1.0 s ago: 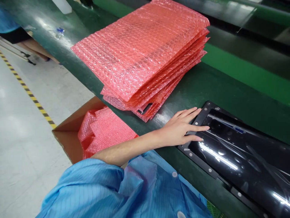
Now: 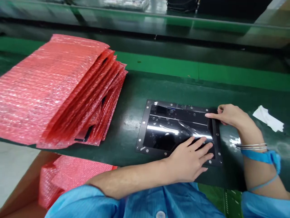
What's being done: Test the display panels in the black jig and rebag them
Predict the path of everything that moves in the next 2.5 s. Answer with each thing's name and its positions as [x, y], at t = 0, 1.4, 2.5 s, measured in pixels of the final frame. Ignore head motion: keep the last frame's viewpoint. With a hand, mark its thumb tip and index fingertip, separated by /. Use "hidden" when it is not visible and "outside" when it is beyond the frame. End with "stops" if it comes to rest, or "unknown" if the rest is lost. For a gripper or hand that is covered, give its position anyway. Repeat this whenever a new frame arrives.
black display panel: [179, 128] [184, 133] [171, 75]
left hand: [209, 171]/[212, 156] [149, 99]/[146, 117] [131, 91]/[140, 92]
right hand: [205, 115]/[221, 117] [223, 111]/[221, 119] [204, 88]/[213, 86]

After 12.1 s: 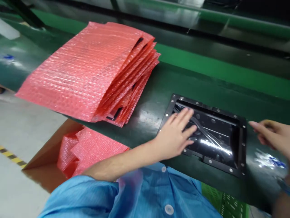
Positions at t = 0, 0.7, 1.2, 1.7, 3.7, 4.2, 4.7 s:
black display panel: [206, 133] [206, 133] [212, 131] [223, 131] [173, 36] stops
thin black bezel frame: hidden outside outside outside outside outside [218, 106]
left hand: [192, 142]/[196, 128] [237, 173]/[235, 160] [222, 120]/[216, 111] [190, 91]/[183, 103] [176, 86]/[181, 88] [177, 86]/[182, 86] [159, 76]/[154, 60]
right hand: [250, 123]/[260, 137] [231, 116]/[245, 126] [237, 116]/[246, 128] [260, 115]/[253, 126] [235, 71]/[237, 74] unknown

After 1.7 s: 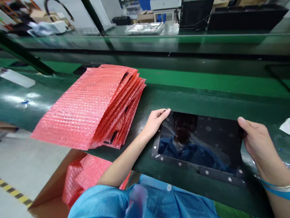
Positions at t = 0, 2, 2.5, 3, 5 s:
black display panel: [200, 142] [136, 84] stops
thin black bezel frame: [280, 76] [280, 76] [280, 76] [205, 115] [202, 149]
left hand: [172, 109]/[171, 118] [159, 107]/[164, 107] [160, 106]/[165, 105] [138, 105]/[134, 94] [36, 130]/[23, 118]
right hand: [235, 120]/[239, 129] [214, 80]/[216, 82] unknown

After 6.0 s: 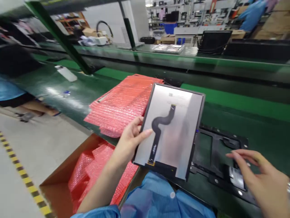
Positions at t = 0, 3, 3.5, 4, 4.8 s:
black display panel: [170, 131] [209, 150] stops
left hand: [154, 130]/[147, 123] [179, 148]/[184, 137] [180, 147]/[185, 138] [193, 152]/[193, 140] [239, 186]/[240, 171]

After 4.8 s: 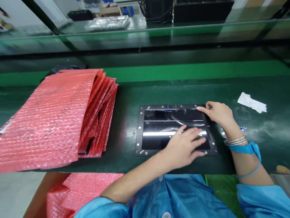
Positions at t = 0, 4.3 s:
black display panel: [174, 129] [152, 68]
left hand: [204, 152]/[203, 138] [123, 99]/[134, 99]
right hand: [197, 106]/[208, 112] [175, 66]/[179, 69]

